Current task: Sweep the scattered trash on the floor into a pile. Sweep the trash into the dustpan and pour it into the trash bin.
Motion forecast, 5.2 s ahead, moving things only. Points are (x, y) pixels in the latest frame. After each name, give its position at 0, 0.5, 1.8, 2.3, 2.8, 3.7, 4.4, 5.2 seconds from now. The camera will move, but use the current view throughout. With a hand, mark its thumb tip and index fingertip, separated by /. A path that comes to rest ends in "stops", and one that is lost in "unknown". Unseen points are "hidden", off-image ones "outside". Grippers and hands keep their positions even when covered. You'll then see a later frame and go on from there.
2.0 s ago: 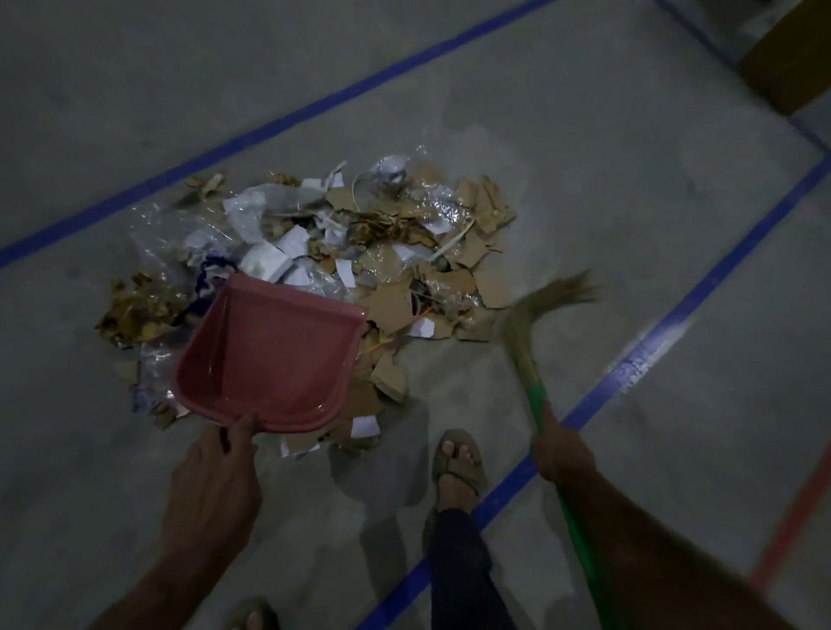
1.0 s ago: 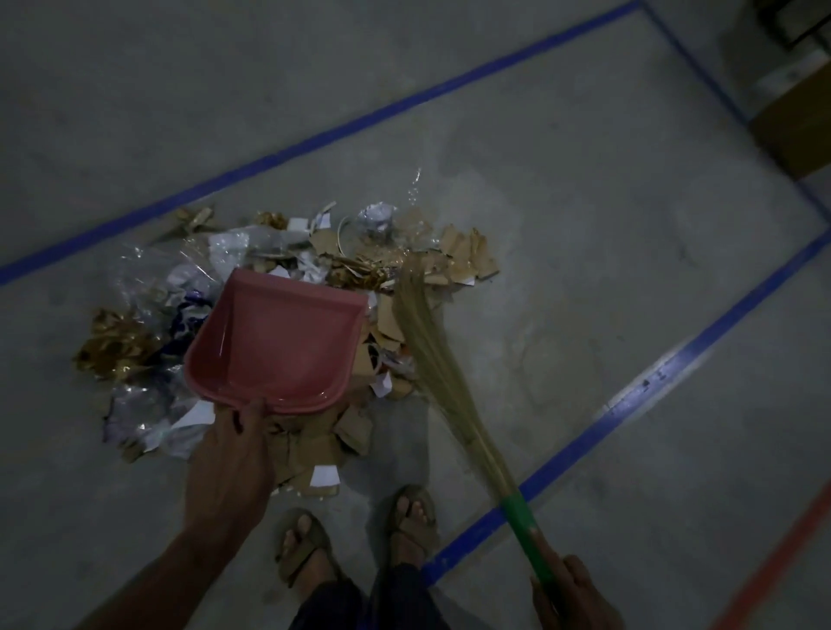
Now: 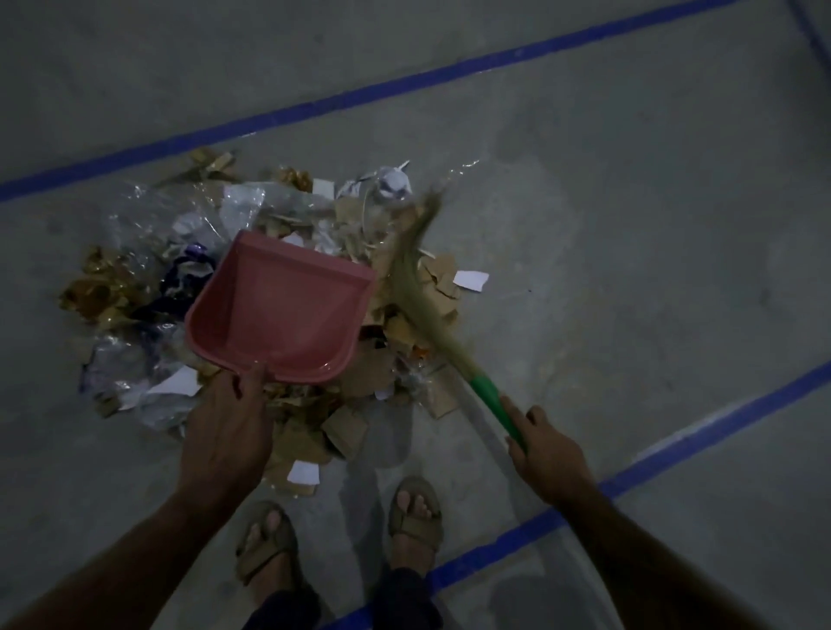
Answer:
red plastic dustpan: (282, 309) (233, 293) outside outside outside outside outside outside
grass broom with green handle: (461, 361) (511, 296) (198, 585) (179, 572) (180, 594) (193, 554) (173, 483) (56, 402)
pile of cardboard, paper and plastic scraps: (299, 299) (293, 306) (293, 306) (273, 313) (270, 313) (297, 309) stops
clear plastic bag: (127, 370) (127, 370) (127, 370) (121, 366) (155, 326) (201, 328) stops
left hand: (248, 408)/(253, 377) (203, 404)/(212, 367) outside outside outside outside outside outside
right hand: (508, 439)/(509, 395) (527, 388)/(550, 343) outside/(256, 607) outside outside outside (192, 614)/(225, 546) (73, 546)/(46, 481)

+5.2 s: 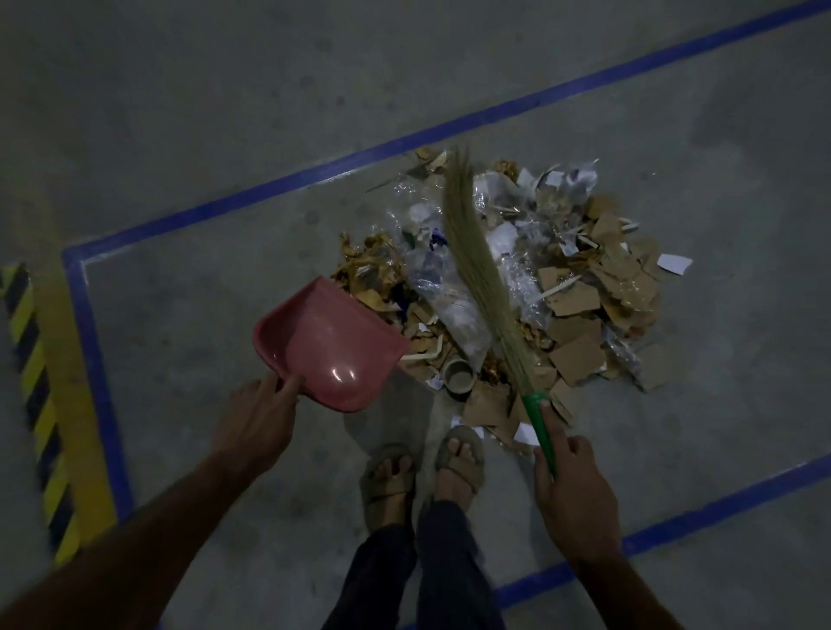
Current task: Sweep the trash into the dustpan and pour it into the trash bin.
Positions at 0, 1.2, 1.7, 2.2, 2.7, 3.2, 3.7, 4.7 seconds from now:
red plastic dustpan: (331, 346) (293, 287) (326, 305) (335, 307) (334, 307) (338, 310) (225, 341) hidden
grass broom with green handle: (513, 348) (457, 269) (392, 337) (414, 369) (427, 398) (478, 504) outside hidden
clear plastic bag: (451, 301) (451, 301) (434, 345) (455, 350) stops
crumpled brown tape scraps: (370, 269) (370, 269) (323, 301) (337, 308) (342, 295) (347, 284) (340, 244) outside
left hand: (289, 410)/(293, 390) (252, 316)/(259, 306) (297, 330)/(308, 315) (307, 343)/(314, 329) (297, 366)/(310, 343) (292, 410)/(311, 365) (139, 497)/(184, 436) unknown
right hand: (537, 454)/(552, 401) (484, 339)/(476, 295) (443, 397)/(430, 362) (448, 446)/(447, 393) (467, 531)/(462, 454) outside outside unknown

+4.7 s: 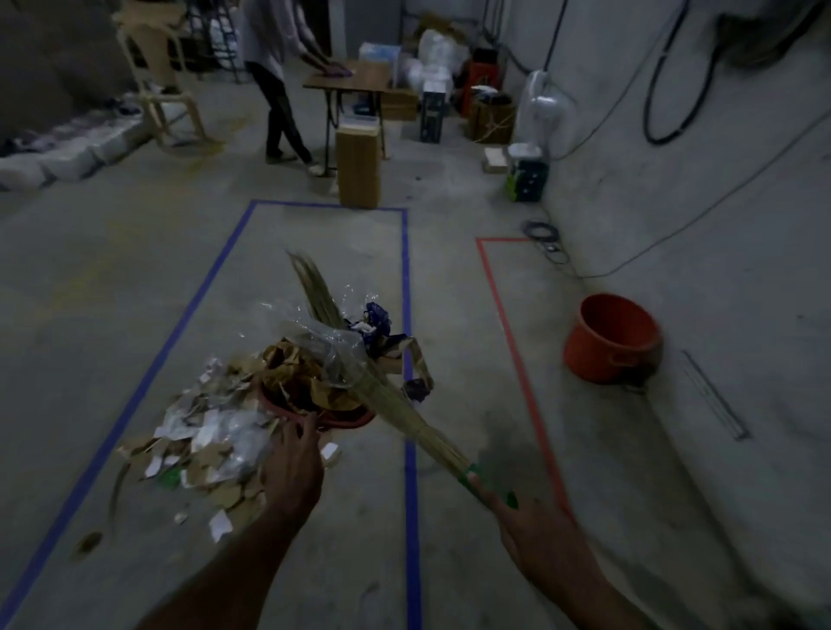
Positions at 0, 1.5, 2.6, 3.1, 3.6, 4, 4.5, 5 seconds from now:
red plastic dustpan: (316, 387) (598, 270) (629, 277) (631, 280) (632, 283) (640, 269) (625, 246) (568, 236)
grass broom with green handle: (415, 426) (671, 293) (680, 291) (688, 298) (697, 306) (716, 297) (697, 271) (644, 240)
crumpled brown tape scraps: (301, 377) (587, 264) (612, 281) hidden hidden hidden hidden hidden
left hand: (311, 465)/(314, 426) (591, 300)/(591, 290) (626, 295)/(627, 289) unknown
right hand: (514, 549)/(478, 474) (729, 351)/(713, 318) (732, 329)/(714, 301) unknown

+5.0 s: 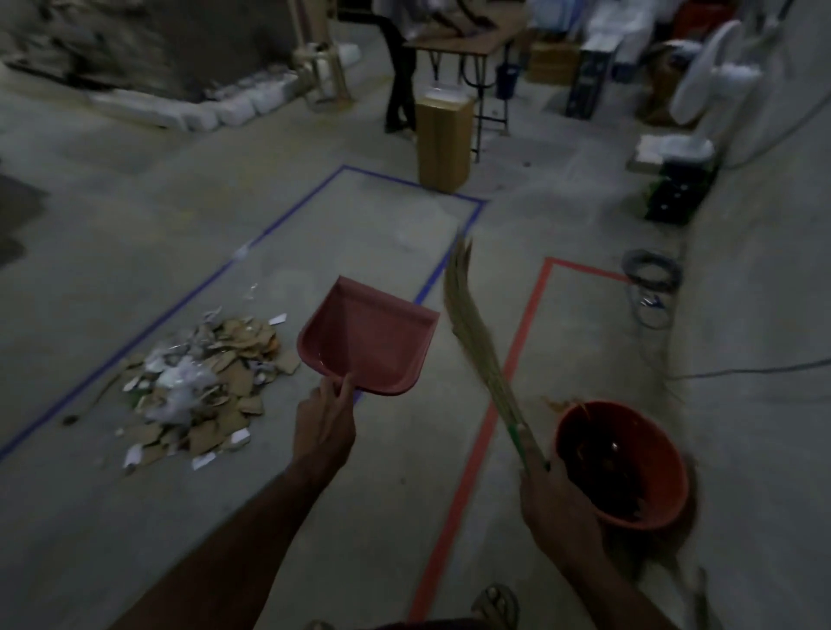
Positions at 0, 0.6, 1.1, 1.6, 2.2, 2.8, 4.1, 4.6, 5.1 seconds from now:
red plastic dustpan: (370, 336) (52, 456) outside outside (27, 443) (123, 469) (156, 439) (120, 407) (67, 382)
grass broom with green handle: (500, 387) (235, 402) (107, 393) (70, 348) (110, 371) (172, 370) (174, 426) (139, 394) (100, 375)
clear plastic bag: (182, 390) (182, 390) (182, 390) (182, 390) (182, 390) (182, 390) (126, 440) (77, 404) (18, 380)
left hand: (337, 421)/(343, 388) (36, 559)/(39, 525) outside outside (4, 483)/(15, 479) (104, 503)/(109, 497) (137, 475)/(139, 463) (94, 456)/(98, 435) (30, 440)/(41, 418)
right hand: (524, 463)/(535, 428) (274, 471)/(271, 426) (161, 428)/(144, 397) (120, 371)/(101, 347) (136, 387)/(126, 367) (200, 381)/(189, 370) (209, 436)/(190, 420) (183, 410)/(160, 391) (161, 409)/(130, 381)

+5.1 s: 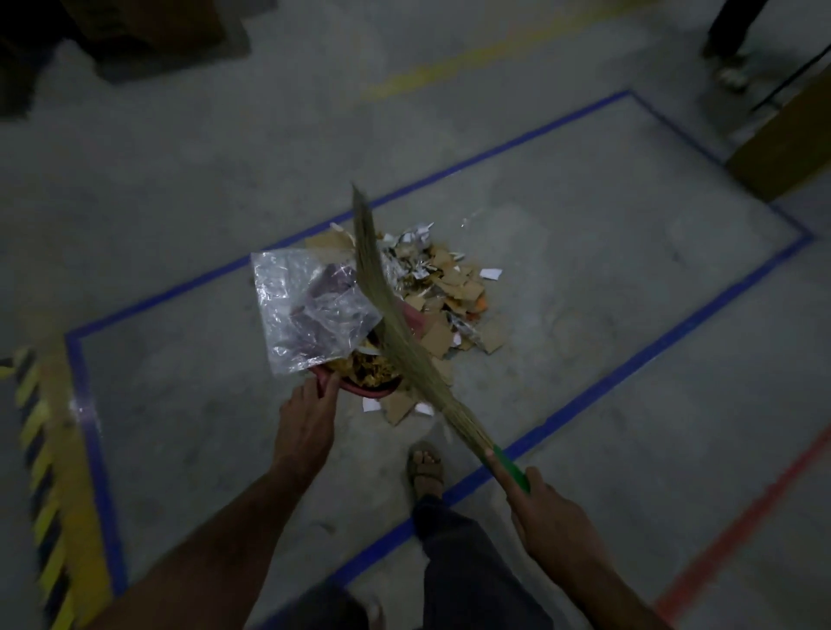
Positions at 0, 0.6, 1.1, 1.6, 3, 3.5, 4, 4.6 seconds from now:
red plastic dustpan: (366, 344) (417, 500) outside outside hidden outside outside outside
grass broom with green handle: (435, 387) outside outside outside hidden outside outside outside
clear plastic bag: (312, 309) (335, 423) outside outside outside outside hidden hidden
left hand: (316, 415)/(329, 383) (318, 599)/(345, 547) outside outside unknown
right hand: (513, 501)/(498, 448) outside outside outside unknown

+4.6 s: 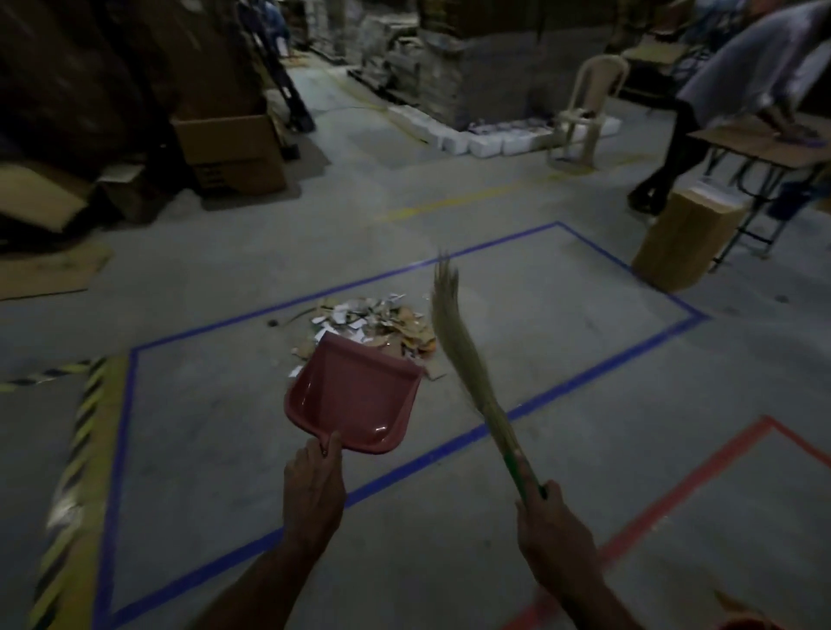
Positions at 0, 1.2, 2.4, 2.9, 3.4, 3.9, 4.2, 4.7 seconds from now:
red plastic dustpan: (355, 394) (247, 315) (303, 348) (314, 369) (331, 386) (349, 377) (352, 379) (352, 365)
grass broom with green handle: (491, 409) (338, 334) (372, 348) (387, 342) (401, 345) (388, 362) stops
left hand: (324, 483)/(330, 450) (236, 354)/(236, 346) (294, 372)/(294, 366) (298, 389)/(300, 384) (315, 404)/(319, 399) (346, 385)/(342, 391) (345, 396)/(347, 392) (344, 385)/(346, 380)
right hand: (521, 500)/(532, 466) (369, 353)/(362, 339) (400, 357)/(392, 347) (409, 360)/(404, 344) (426, 358)/(417, 348) (416, 375)/(404, 363) (408, 388)/(401, 373) (413, 392)/(404, 372)

